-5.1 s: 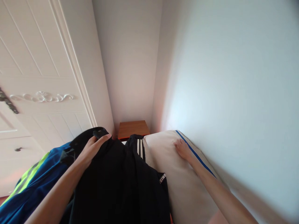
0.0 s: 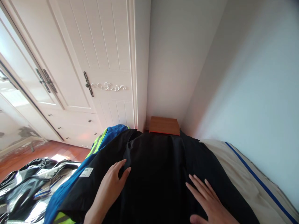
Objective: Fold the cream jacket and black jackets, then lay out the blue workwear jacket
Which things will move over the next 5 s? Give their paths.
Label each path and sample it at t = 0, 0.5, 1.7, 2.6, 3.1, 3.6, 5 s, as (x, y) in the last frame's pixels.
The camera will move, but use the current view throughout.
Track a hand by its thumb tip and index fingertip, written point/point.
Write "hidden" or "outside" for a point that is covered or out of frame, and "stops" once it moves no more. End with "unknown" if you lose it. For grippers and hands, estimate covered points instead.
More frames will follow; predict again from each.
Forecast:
black jacket with white label: (159, 177) (158, 188) (159, 189) (158, 210) (161, 197) (163, 195) (166, 191)
left hand: (129, 167)/(128, 161) (105, 212)/outside (114, 208)/outside unknown
right hand: (192, 214)/(185, 183) outside/(186, 217) outside outside outside outside outside/(168, 223)

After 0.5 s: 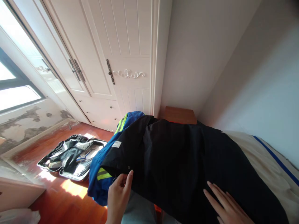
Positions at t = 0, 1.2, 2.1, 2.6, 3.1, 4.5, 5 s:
black jacket with white label: (175, 165) (176, 165) (181, 175) (180, 170) (183, 168) (185, 166) (183, 162)
left hand: (134, 172)/(130, 185) (142, 170)/(139, 186) unknown
right hand: (222, 213)/(202, 190) (221, 222)/outside outside/(224, 205) (204, 215)/(204, 220) (193, 203)/(188, 200) (192, 192)/(188, 187) (191, 195)/(186, 188)

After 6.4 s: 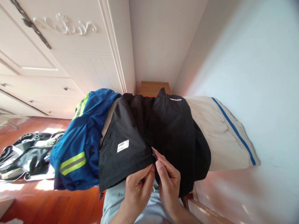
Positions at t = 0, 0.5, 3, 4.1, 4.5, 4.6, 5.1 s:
black jacket with white label: (154, 132) (153, 134) (153, 142) (150, 132) (150, 129) (150, 126) (153, 138)
left hand: (152, 170)/(157, 174) (153, 171)/(160, 168) (115, 123)/(116, 118) (131, 99)/(128, 99) (121, 87)/(121, 90) (117, 78)/(118, 82) (140, 133)/(139, 134)
right hand: (158, 161)/(154, 151) (157, 163)/(152, 154) (143, 192)/(131, 184) (153, 97)/(159, 96) (163, 88)/(162, 88) (166, 81)/(165, 81) (175, 101)/(173, 99)

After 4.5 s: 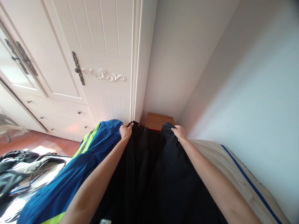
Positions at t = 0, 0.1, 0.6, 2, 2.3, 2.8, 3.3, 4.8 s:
black jacket with white label: (156, 177) (157, 175) (167, 207) outside outside outside outside (157, 207)
left hand: (133, 123)/(132, 125) (132, 117)/(132, 119) (152, 199)/(151, 201) (157, 167)/(152, 162) (151, 186)/(155, 166) (150, 181)/(148, 166) (153, 175)/(155, 168) (125, 120)/(124, 118)
right hand: (173, 129)/(171, 128) (176, 124)/(175, 123) (195, 164)/(191, 157) (175, 191)/(169, 172) (167, 183)/(166, 163) (164, 169)/(160, 166) (161, 178)/(156, 172) (200, 131)/(202, 127)

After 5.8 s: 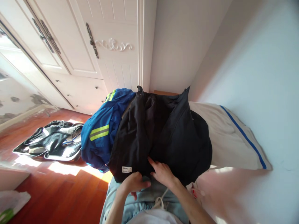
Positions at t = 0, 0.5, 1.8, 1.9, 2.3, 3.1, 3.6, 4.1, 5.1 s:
left hand: (151, 182)/(142, 188) (148, 169)/(146, 174) unknown
right hand: (153, 172)/(148, 157) (157, 167)/(157, 171) (162, 168)/(160, 168) (163, 169)/(160, 169) (160, 175)/(163, 173) (169, 170)/(165, 171) (168, 171)/(164, 166) (163, 181)/(165, 175) (153, 174)/(151, 176)

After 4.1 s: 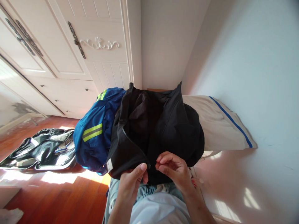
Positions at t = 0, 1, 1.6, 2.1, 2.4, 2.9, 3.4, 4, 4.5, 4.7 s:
left hand: (145, 162)/(144, 175) (132, 148)/(129, 159) (154, 162)/(151, 170) (151, 159)/(148, 171) (146, 157)/(144, 161) (150, 163)/(146, 160) (149, 159)/(146, 156) (151, 158)/(148, 155) (145, 160)/(144, 168) (146, 162)/(145, 162)
right hand: (159, 168)/(160, 163) (150, 168)/(149, 170) (160, 178)/(159, 164) (153, 173)/(159, 164) (150, 170)/(155, 160) (147, 170)/(152, 155) (156, 161)/(162, 158) (156, 161)/(157, 164) (155, 162)/(157, 163) (154, 162)/(157, 160)

